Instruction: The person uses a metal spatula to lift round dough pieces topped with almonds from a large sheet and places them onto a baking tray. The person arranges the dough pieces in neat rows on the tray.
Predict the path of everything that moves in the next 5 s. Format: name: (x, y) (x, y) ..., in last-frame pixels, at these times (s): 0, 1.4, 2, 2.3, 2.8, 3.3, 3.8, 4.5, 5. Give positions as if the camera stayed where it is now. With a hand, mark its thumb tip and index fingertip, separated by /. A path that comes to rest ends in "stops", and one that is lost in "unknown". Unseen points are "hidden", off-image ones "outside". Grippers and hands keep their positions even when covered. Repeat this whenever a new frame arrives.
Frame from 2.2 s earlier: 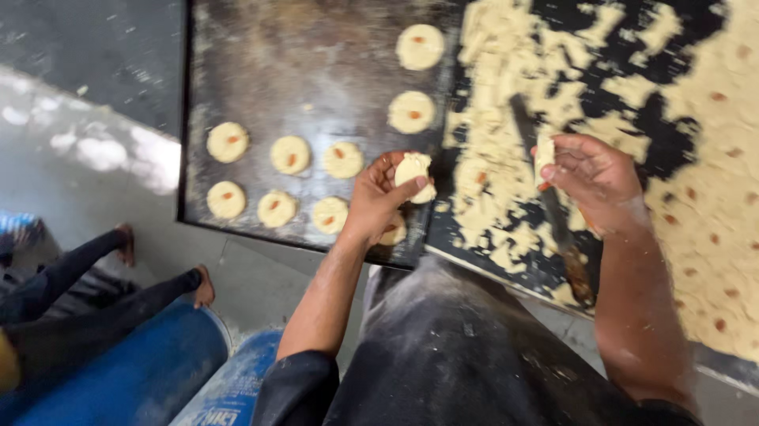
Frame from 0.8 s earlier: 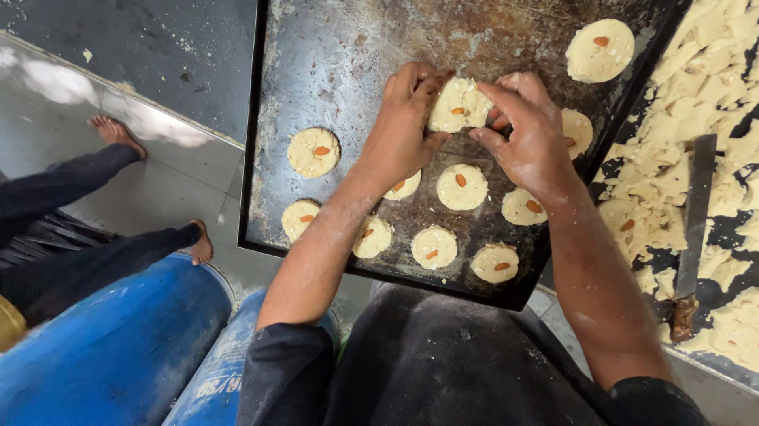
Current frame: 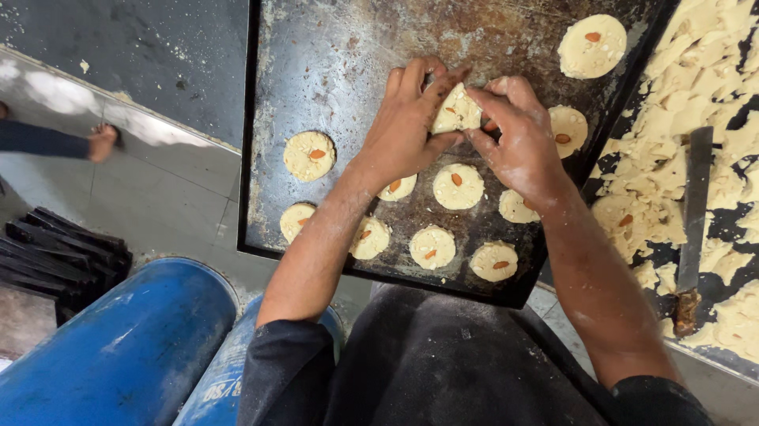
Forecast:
long metal spatula: (694, 227) (694, 227) (694, 227) (694, 227) (661, 215) (726, 212) outside outside outside
round almond-topped dough piece: (457, 110) (499, 114) (521, 116) (534, 118) (557, 120) stops
left hand: (459, 137)/(461, 70) (499, 140)/(509, 88) (540, 84)/(519, 21) (540, 100)/(542, 32) (582, 118)/(582, 35) (584, 222)/(596, 178) (602, 244)/(610, 215) (632, 262)/(634, 237) (691, 295)/(699, 266)
right hand: (467, 136)/(467, 90) (716, 248)/outside (752, 251)/outside (726, 284)/outside (666, 312)/(704, 297) (720, 305)/(751, 277) (734, 295)/outside (751, 270)/outside outside

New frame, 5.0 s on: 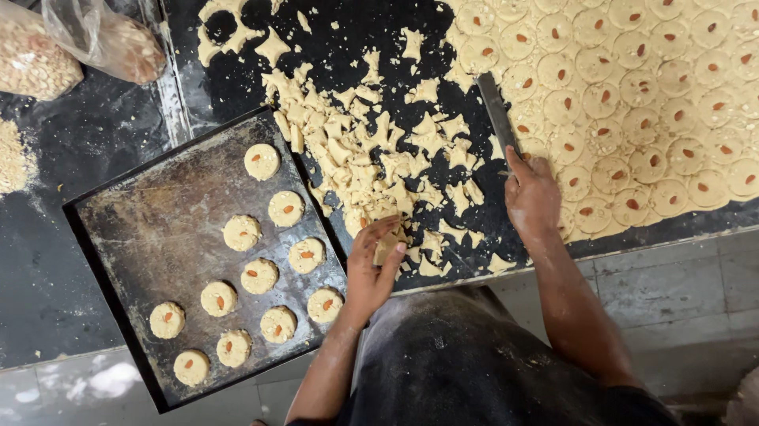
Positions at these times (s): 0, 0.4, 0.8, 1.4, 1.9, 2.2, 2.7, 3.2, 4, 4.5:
long metal spatula: (503, 133) (517, 139) (508, 139) (488, 166) (471, 194) (464, 208) stops
plain round dough piece: (479, 54) (479, 54) (473, 72) (465, 79) (464, 80) (460, 87) (454, 98) (458, 106) (437, 113) (436, 116)
left hand: (404, 245)/(399, 224) (448, 176)/(442, 160) (455, 73)/(453, 52) (456, 93)/(453, 60) (438, 101)/(437, 73) (465, 116)/(447, 68) (420, 130)/(417, 96) (457, 125)/(455, 82) (441, 134)/(436, 91) (439, 136)/(435, 95)
right hand: (514, 181)/(510, 153) (534, 189)/(533, 160) (527, 194)/(528, 169) (521, 227)/(520, 198) (497, 221)/(492, 200) (478, 107)/(478, 73) (465, 121)/(465, 77) (464, 128)/(464, 89) (461, 120)/(461, 91) (461, 120)/(462, 108)

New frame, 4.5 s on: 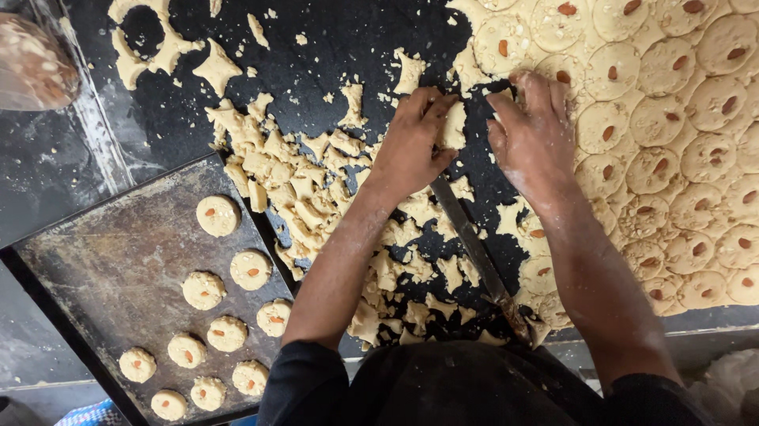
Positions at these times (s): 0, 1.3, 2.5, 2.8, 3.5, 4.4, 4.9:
plain round dough piece: (452, 125) (450, 123) (465, 124) (465, 125) (444, 140) (344, 199) (130, 272)
left hand: (452, 156)/(454, 97) (450, 154)/(453, 94) (459, 154)/(463, 93) (459, 157)/(467, 98) (340, 252)/(323, 217) (225, 390)/(199, 385) (179, 371)/(143, 358)
right hand: (487, 127)/(491, 108) (513, 106)/(513, 85) (477, 148)/(479, 97) (475, 146)/(477, 103) (441, 162)/(431, 117) (362, 196)/(338, 162) (175, 257)/(134, 252)

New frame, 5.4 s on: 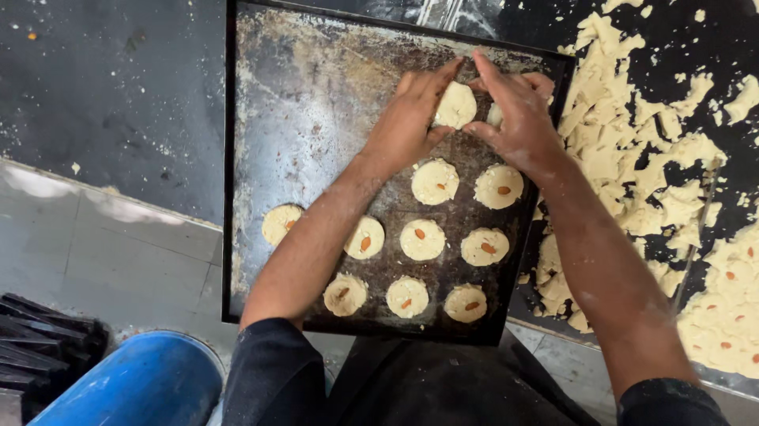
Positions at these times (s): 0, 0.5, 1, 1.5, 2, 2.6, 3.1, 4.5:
long metal spatula: (700, 237) (700, 237) (718, 301) (703, 276) (754, 294) outside outside (749, 266)
plain round dough piece: (454, 105) (457, 104) (559, 160) stops
left hand: (451, 136)/(458, 57) (476, 189)/(484, 105) (524, 213)/(530, 130) (627, 359)/(635, 324) (654, 373)/(655, 344) (666, 358)/(671, 336) (673, 353)/(684, 331) outside
right hand: (459, 129)/(483, 53) (545, 187)/(574, 147) (690, 386)/(720, 378) (710, 361)/outside outside outside outside (749, 318)/outside

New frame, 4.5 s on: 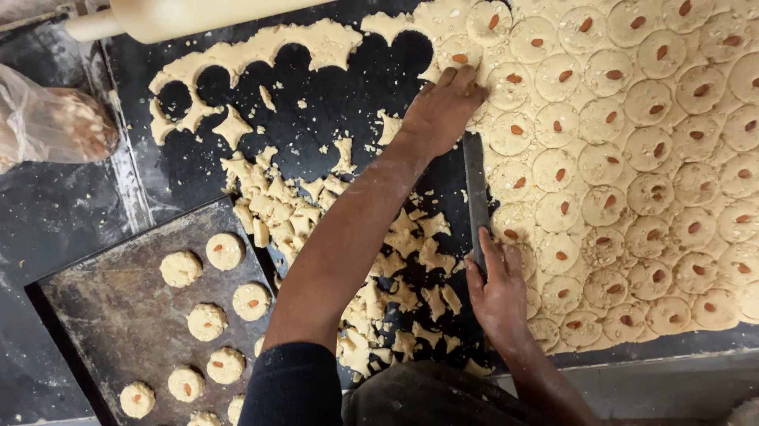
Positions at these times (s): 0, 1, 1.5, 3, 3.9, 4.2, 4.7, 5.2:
long metal spatula: (478, 201) (478, 206) (422, 253) (338, 363) (433, 403) (535, 274) (552, 141) (569, 156)
round almond-topped dough piece: (474, 109) (468, 125) (382, 169) (172, 349) hidden hidden (197, 345) (197, 345)
left hand: (463, 114)/(485, 89) (458, 133)/(478, 116) (372, 181)/(389, 153) (209, 352)/(152, 338) (207, 303)/(159, 273) (224, 320)/(167, 304) (286, 384)/(252, 384) (338, 368)/(315, 359)
right hand: (468, 261)/(484, 228) (474, 265)/(488, 235) (445, 296)/(447, 262) (398, 375)/(392, 351) (468, 405)/(462, 362) (537, 293)/(551, 263) (540, 169)/(552, 130) (552, 186)/(568, 152)

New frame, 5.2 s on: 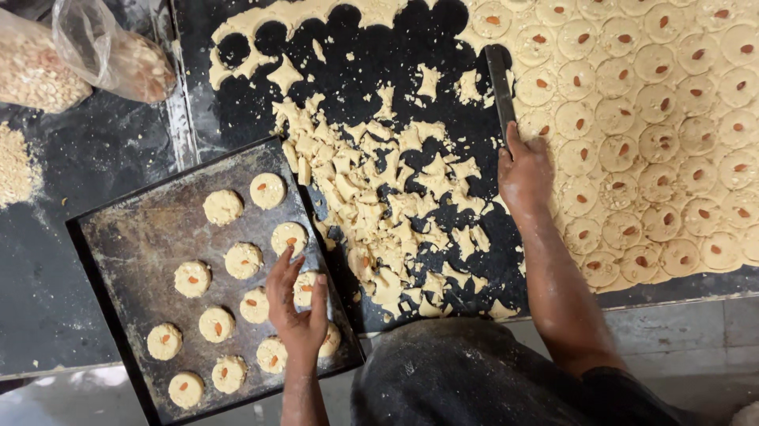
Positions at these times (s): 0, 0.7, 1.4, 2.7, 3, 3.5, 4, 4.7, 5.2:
long metal spatula: (505, 109) (503, 122) (470, 199) (453, 244) (463, 309) (526, 344) (638, 388) (620, 358) (609, 354)
round almond-topped dough piece: (491, 20) (485, 39) (414, 132) (134, 325) (145, 329) (168, 338) stops
round almond-topped dough piece: hidden hidden hidden hidden hidden (584, 272) (584, 272) (584, 272) (563, 287)
left hand: (318, 276)/(300, 261) (402, 215)/(396, 192) (364, 165)/(375, 155) (95, 307)/(120, 290) (124, 319)/(123, 299) (368, 282)/(371, 263) (546, 330)/(547, 313) (546, 329)/(542, 309) (539, 310)/(537, 291)
right hand: (502, 150)/(511, 122) (501, 173)/(515, 142) (498, 246)/(499, 220) (502, 289)/(488, 260) (493, 325)/(499, 294) (537, 379)/(539, 349) outside/(655, 414) (635, 397)/(632, 373) (626, 393)/(630, 374)

